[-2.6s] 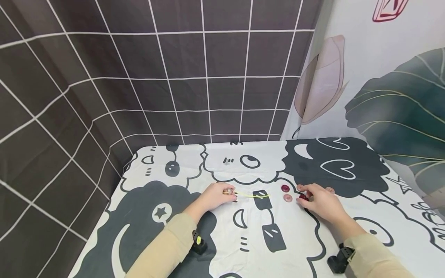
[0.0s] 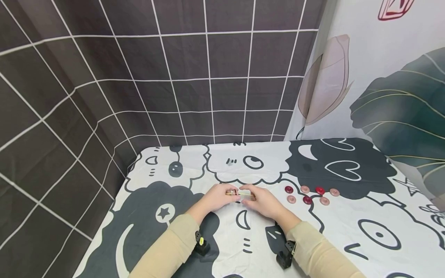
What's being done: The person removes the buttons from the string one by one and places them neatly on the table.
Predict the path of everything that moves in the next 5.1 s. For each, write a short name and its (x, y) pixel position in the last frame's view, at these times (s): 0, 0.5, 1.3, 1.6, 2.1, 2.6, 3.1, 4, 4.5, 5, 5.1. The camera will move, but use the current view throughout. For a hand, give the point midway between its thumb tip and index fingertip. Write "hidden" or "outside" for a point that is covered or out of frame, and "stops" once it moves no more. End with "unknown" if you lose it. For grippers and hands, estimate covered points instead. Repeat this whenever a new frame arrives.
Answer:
yellow string: (244, 195) (245, 195) (245, 196) (244, 197) (243, 197) (244, 195) (246, 194) (250, 194) (252, 192) stops
pink button: (236, 192) (238, 195) (239, 195) (240, 195) (243, 195) (248, 195) (253, 194) (263, 193) (270, 192) (275, 191) (275, 191)
right hand: (244, 195) (244, 196) (243, 198) (242, 198) (245, 197) (250, 196) (255, 195) (265, 194) (273, 193) (278, 192) (280, 192)

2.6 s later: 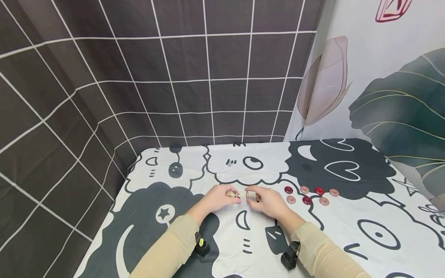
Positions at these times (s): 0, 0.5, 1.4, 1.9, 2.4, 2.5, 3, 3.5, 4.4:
yellow string: (243, 195) (246, 195) (250, 194) (252, 193) (254, 192) (254, 192) (255, 193) (253, 200) (252, 200)
pink button: (248, 195) (252, 195) (263, 193) (270, 192) (274, 191) (275, 191) (278, 190) (285, 190) (308, 192)
right hand: (249, 196) (255, 196) (265, 195) (272, 193) (278, 193) (279, 192) (282, 192) (289, 192) (312, 193)

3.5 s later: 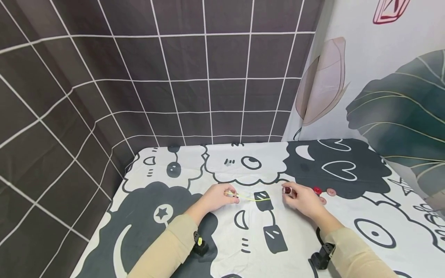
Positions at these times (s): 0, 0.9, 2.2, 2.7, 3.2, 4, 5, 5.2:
pink button: (283, 190) (306, 191) (328, 196) (333, 198) (335, 199) (337, 201) hidden hidden
right hand: (287, 192) (310, 192) (333, 198) (338, 200) (342, 202) (344, 202) (321, 196) (314, 194)

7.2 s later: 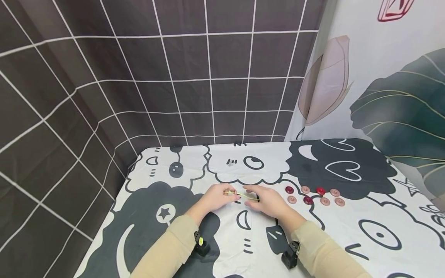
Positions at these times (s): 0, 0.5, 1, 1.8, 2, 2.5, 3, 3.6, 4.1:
pink button: hidden hidden (234, 192) (242, 194) (245, 194) (248, 193) (257, 193) (263, 193) (267, 192)
right hand: (247, 196) (240, 197) (236, 196) (243, 196) (246, 196) (249, 196) (258, 195) (264, 195) (269, 194)

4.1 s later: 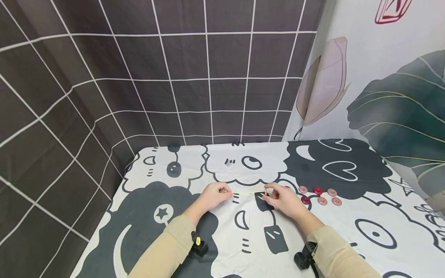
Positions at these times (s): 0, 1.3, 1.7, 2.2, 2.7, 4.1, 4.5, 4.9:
pink button: (266, 192) (281, 190) (284, 189) (292, 190) (301, 192) (328, 198) (336, 202) (340, 205)
right hand: (267, 193) (283, 193) (287, 192) (295, 192) (306, 193) (333, 200) (341, 204) (345, 208)

